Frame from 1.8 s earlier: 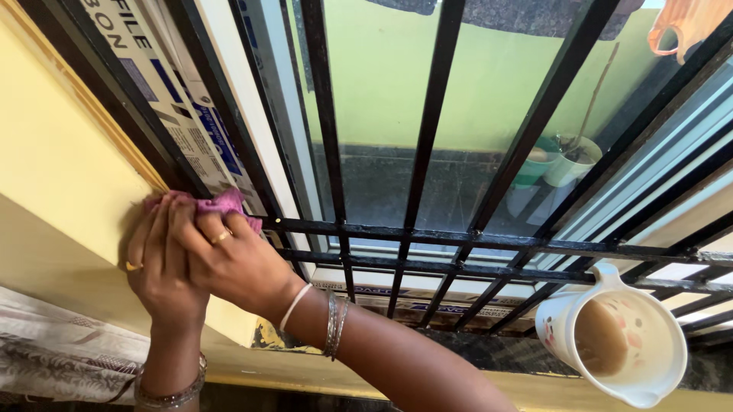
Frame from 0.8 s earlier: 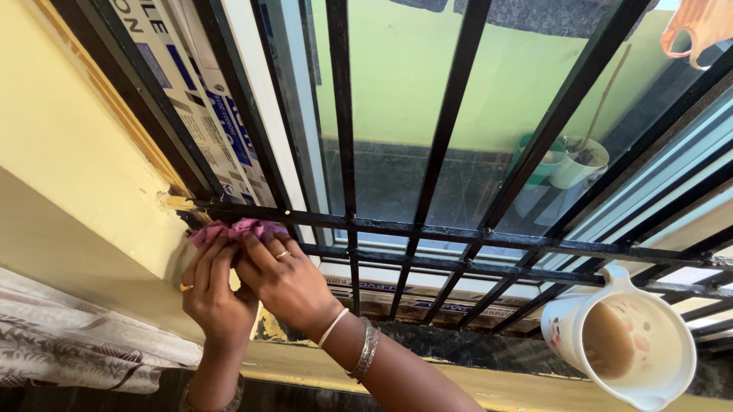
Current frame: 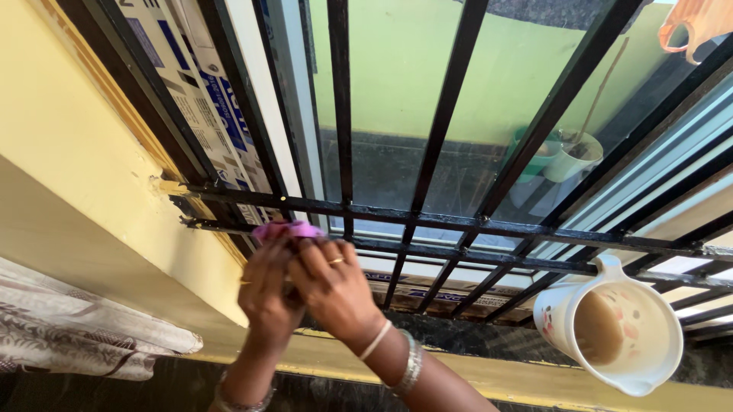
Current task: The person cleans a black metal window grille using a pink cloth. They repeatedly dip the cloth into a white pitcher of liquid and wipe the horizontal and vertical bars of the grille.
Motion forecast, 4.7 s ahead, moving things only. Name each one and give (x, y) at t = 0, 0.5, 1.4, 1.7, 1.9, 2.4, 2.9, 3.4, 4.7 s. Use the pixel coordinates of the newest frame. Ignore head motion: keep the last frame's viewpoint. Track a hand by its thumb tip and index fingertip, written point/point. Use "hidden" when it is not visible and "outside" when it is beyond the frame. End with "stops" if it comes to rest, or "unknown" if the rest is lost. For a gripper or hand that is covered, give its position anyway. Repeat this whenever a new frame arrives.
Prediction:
pink cloth: (289, 232) (404, 240) (396, 215) (488, 224) (534, 238) (629, 127) (550, 212) (460, 225) (698, 200)
left hand: (309, 250)/(294, 239) (400, 255)/(405, 248) (389, 235)/(389, 225) (485, 251)/(489, 242) (536, 259)/(538, 248) (614, 153)/(616, 147) (537, 244)/(542, 225) (440, 250)/(446, 240) (559, 157)/(601, 103)
right hand: (300, 272)/(293, 257) (415, 275)/(407, 262) (412, 248)/(398, 221) (502, 262)/(494, 241) (548, 251)/(556, 238) (626, 149)/(636, 117) (564, 250)/(557, 218) (452, 260)/(454, 249) (653, 236)/(655, 206)

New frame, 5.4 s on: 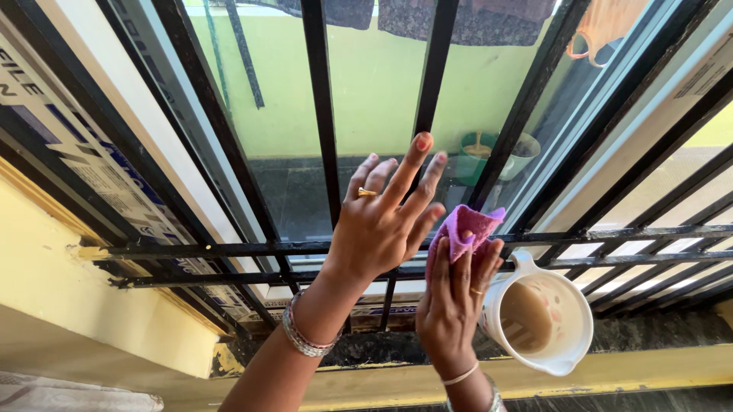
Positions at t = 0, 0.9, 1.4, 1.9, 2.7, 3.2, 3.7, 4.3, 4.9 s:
pink cloth: (465, 231) (466, 262) (450, 262) (402, 301) (391, 292) (369, 288) (366, 292) (349, 297) (346, 288)
left hand: (440, 208)/(440, 161) (443, 270)/(399, 241) (438, 276)/(388, 259) (437, 277)/(394, 253) (377, 292)/(391, 275) (375, 312)/(388, 295) (366, 330)/(369, 319) (334, 317)/(334, 299) (341, 297)/(333, 284)
right hand: (439, 272)/(444, 237) (427, 297)/(437, 265) (433, 298)/(430, 266) (388, 314)/(379, 294) (379, 320)/(372, 299) (383, 321)/(376, 299) (369, 319)/(370, 306) (334, 328)/(338, 311) (343, 297)/(351, 290)

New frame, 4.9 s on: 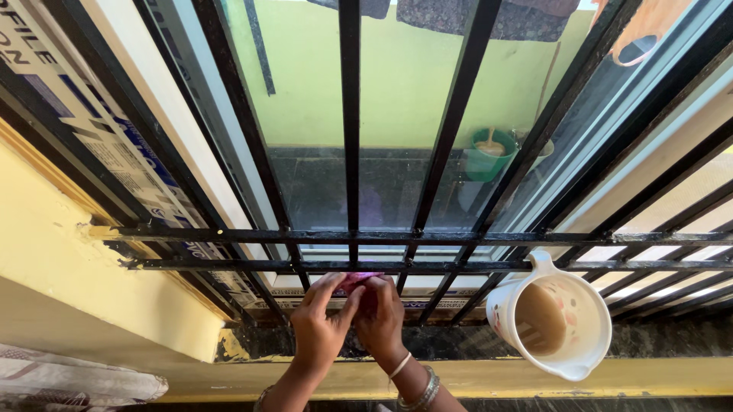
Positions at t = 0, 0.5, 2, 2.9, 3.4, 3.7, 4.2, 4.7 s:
pink cloth: (360, 280) (357, 284) (409, 292) (445, 285) (439, 297) (444, 295) (435, 288) (405, 262)
left hand: (354, 289)/(348, 276) (342, 296)/(341, 282) (391, 305)/(390, 299) (432, 300)/(438, 283) (428, 311)/(431, 296) (436, 308)/(438, 294) (431, 304)/(433, 286) (370, 311)/(377, 296)
right hand: (356, 290)/(364, 283) (352, 300)/(359, 291) (399, 316)/(396, 305) (438, 311)/(440, 292) (430, 318)/(431, 301) (432, 316)/(438, 300) (425, 312)/(432, 293) (402, 301)/(406, 288)

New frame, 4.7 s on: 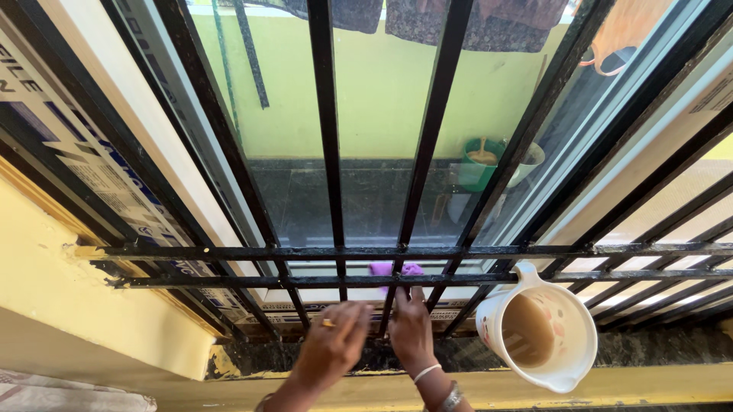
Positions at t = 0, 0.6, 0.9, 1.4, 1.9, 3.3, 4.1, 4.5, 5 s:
pink cloth: (396, 271) (366, 311) (365, 299) (365, 300) (356, 301) (280, 294) (281, 294) (280, 292) (298, 286)
left hand: (361, 321)/(368, 306) (310, 335)/(307, 328) (361, 343)/(369, 315) (354, 340)/(370, 303) (337, 351)/(357, 315) (248, 327)/(277, 303) (256, 331)/(262, 306) (259, 328)/(263, 320) (297, 295)/(281, 280)
right hand: (394, 310)/(398, 297) (372, 336)/(371, 290) (371, 319)/(371, 289) (373, 342)/(386, 319) (351, 353)/(364, 310) (337, 332)/(342, 302) (284, 327)/(273, 287) (276, 330)/(292, 283) (279, 325)/(286, 311)

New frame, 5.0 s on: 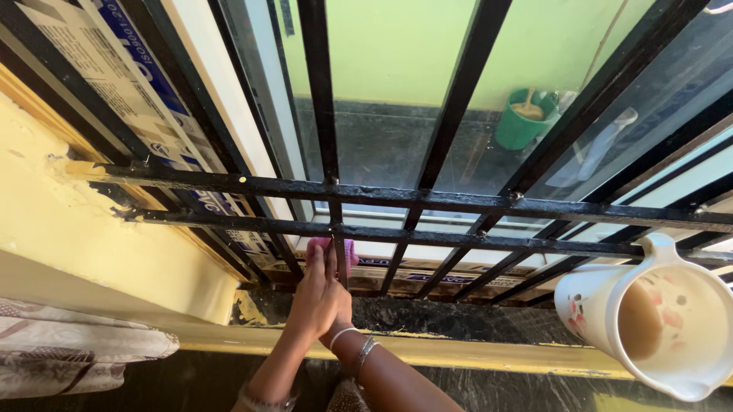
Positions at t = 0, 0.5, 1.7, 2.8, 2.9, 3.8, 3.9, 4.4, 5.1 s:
pink cloth: (331, 251) (340, 253) (421, 256) (477, 268) (478, 269) (517, 264) (499, 263) (505, 301) (468, 296)
left hand: (333, 260)/(313, 242) (346, 287)/(333, 243) (383, 300)/(386, 264) (459, 289)/(470, 258) (461, 290)/(476, 257) (470, 265)/(439, 287) (470, 264)/(440, 286) (468, 265)/(442, 287) (464, 268)/(436, 288)
right hand: (307, 292)/(314, 277) (389, 317)/(386, 306) (389, 285)/(429, 243) (475, 311)/(493, 273) (467, 308)/(474, 263) (475, 293)/(490, 267) (480, 293)/(492, 265) (500, 296)/(510, 300) (458, 307)/(457, 297)

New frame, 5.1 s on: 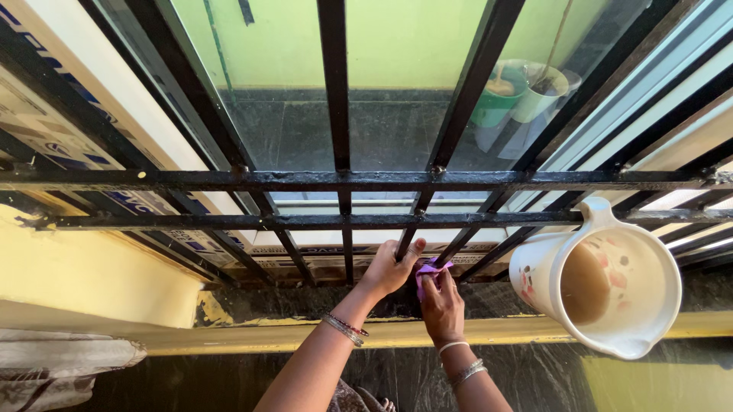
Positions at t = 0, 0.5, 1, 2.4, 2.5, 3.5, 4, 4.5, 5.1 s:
pink cloth: (433, 275) (484, 275) (474, 266) (436, 265) (427, 275) (397, 273) (392, 290) (360, 250) (352, 273)
left hand: (423, 246)/(399, 270) (425, 241)/(398, 268) (424, 243)/(400, 267) (425, 244)/(410, 269) (425, 244)/(405, 270) (383, 291)/(379, 255) (364, 239)/(338, 253) (357, 239)/(352, 227) (360, 241)/(355, 235)
right hand: (424, 286)/(423, 277) (489, 272)/(521, 265) (472, 260)/(490, 264) (427, 265)/(446, 262) (423, 278)/(440, 270) (386, 265)/(399, 253) (382, 284)/(394, 281) (352, 255)/(362, 232) (342, 283)/(353, 263)

